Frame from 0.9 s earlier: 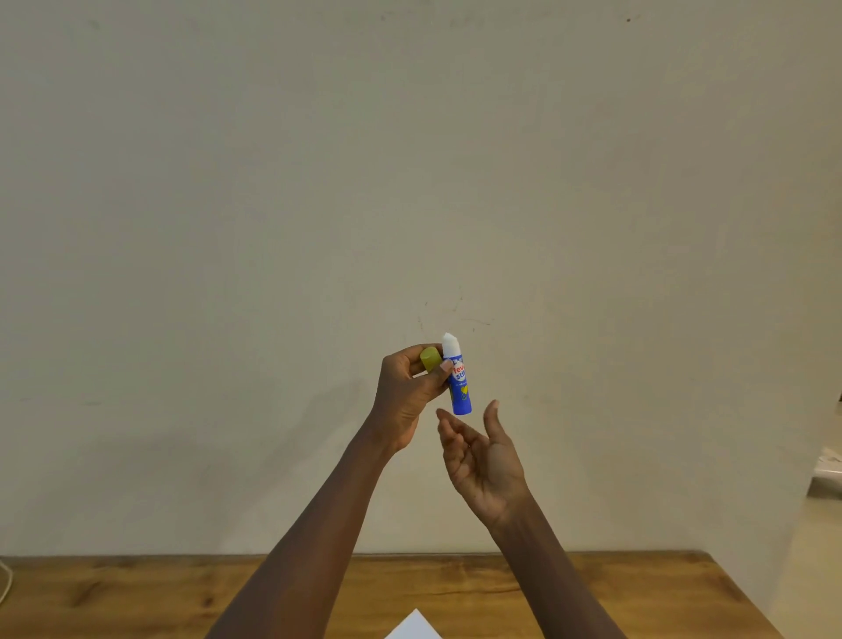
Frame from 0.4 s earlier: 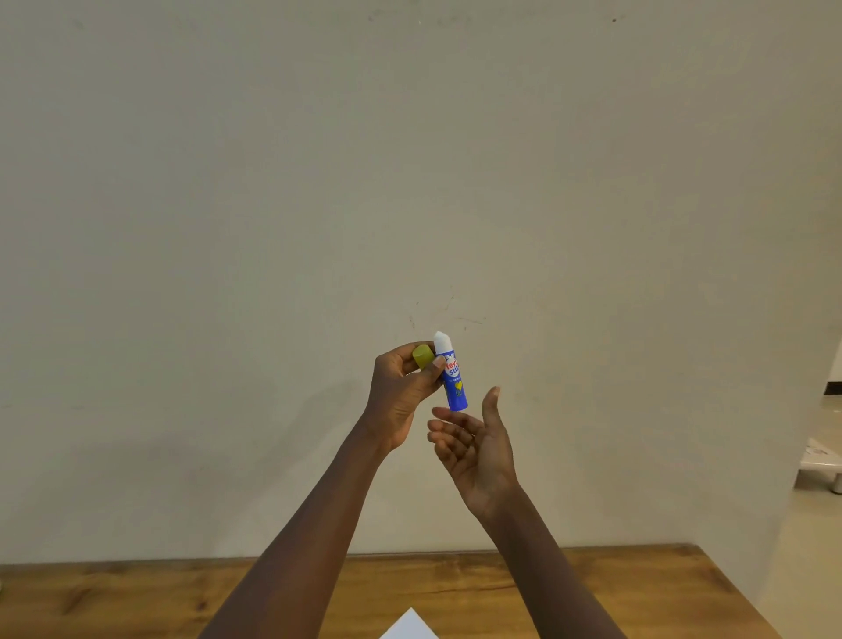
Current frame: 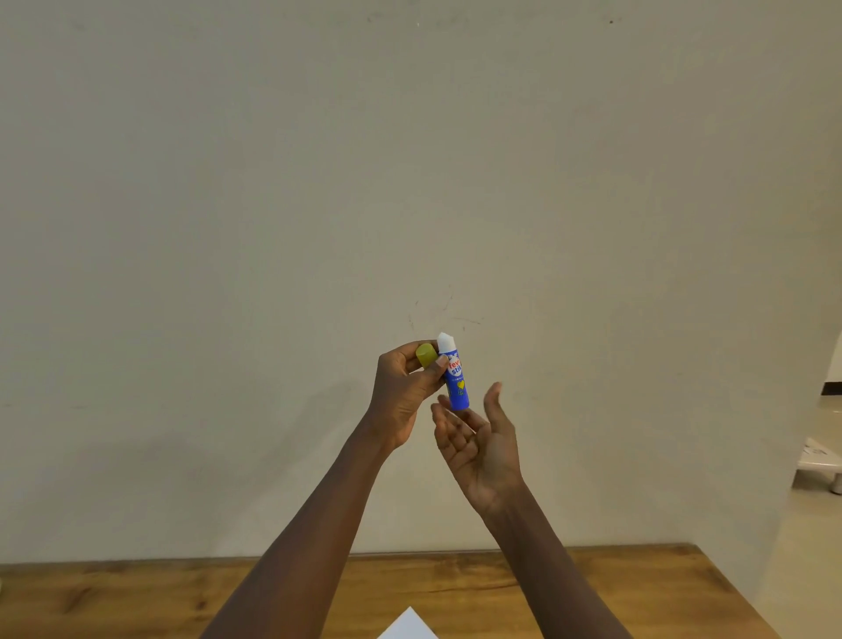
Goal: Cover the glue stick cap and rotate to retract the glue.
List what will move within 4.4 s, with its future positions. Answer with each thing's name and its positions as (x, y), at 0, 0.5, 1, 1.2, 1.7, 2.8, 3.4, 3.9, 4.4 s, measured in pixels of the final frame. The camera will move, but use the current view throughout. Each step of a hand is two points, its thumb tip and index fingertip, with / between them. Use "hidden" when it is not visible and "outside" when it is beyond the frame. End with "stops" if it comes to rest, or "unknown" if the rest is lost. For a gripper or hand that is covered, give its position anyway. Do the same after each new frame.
blue glue stick: (454, 373) (449, 372) (455, 370) (456, 369) (459, 368) (455, 365) (448, 363) (452, 363) (453, 341)
yellow glue stick cap: (426, 354) (423, 352) (427, 350) (429, 350) (432, 348) (430, 345) (422, 344) (426, 342) (424, 327)
left hand: (447, 355)/(448, 344) (442, 355)/(442, 342) (445, 351)/(446, 336) (447, 351)/(449, 335) (450, 351)/(451, 336) (449, 349)/(449, 331) (442, 348)/(442, 335) (444, 345)/(444, 329) (442, 327)/(442, 310)
right hand: (476, 387)/(443, 397) (474, 385)/(434, 400) (470, 388)/(446, 392) (474, 387)/(446, 388) (483, 382)/(445, 392) (459, 389)/(450, 384) (454, 378)/(438, 384) (462, 374)/(438, 379) (467, 351)/(453, 354)

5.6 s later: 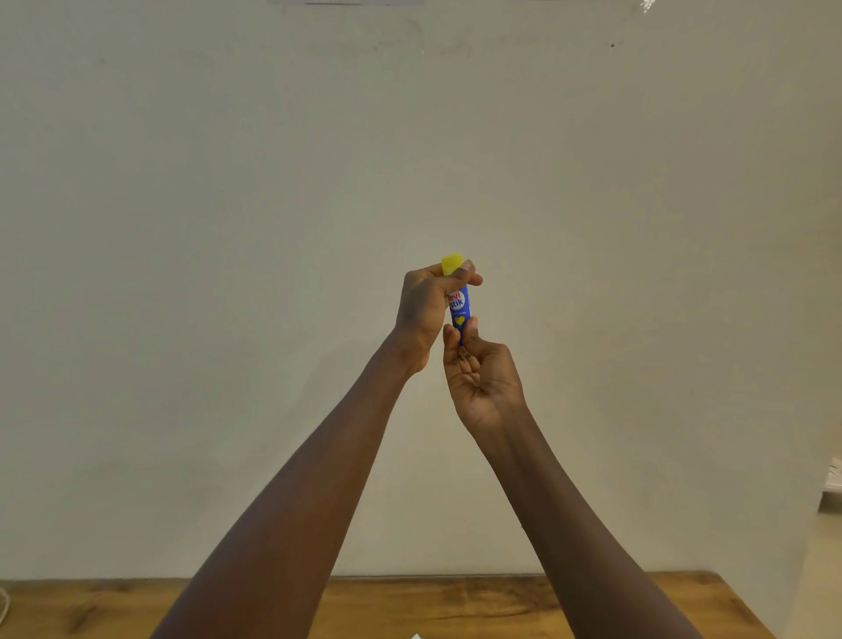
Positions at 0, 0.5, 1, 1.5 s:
blue glue stick: (458, 302) (463, 301) (477, 388) (558, 594)
yellow glue stick cap: (453, 265) (459, 262) (483, 351) (560, 574)
left hand: (466, 262)/(478, 279) (471, 262)/(482, 280) (497, 358)/(497, 336) (496, 569)/(478, 543)
right hand: (462, 319)/(451, 319) (463, 319)/(452, 318) (474, 396)/(472, 391) (551, 609)/(558, 601)

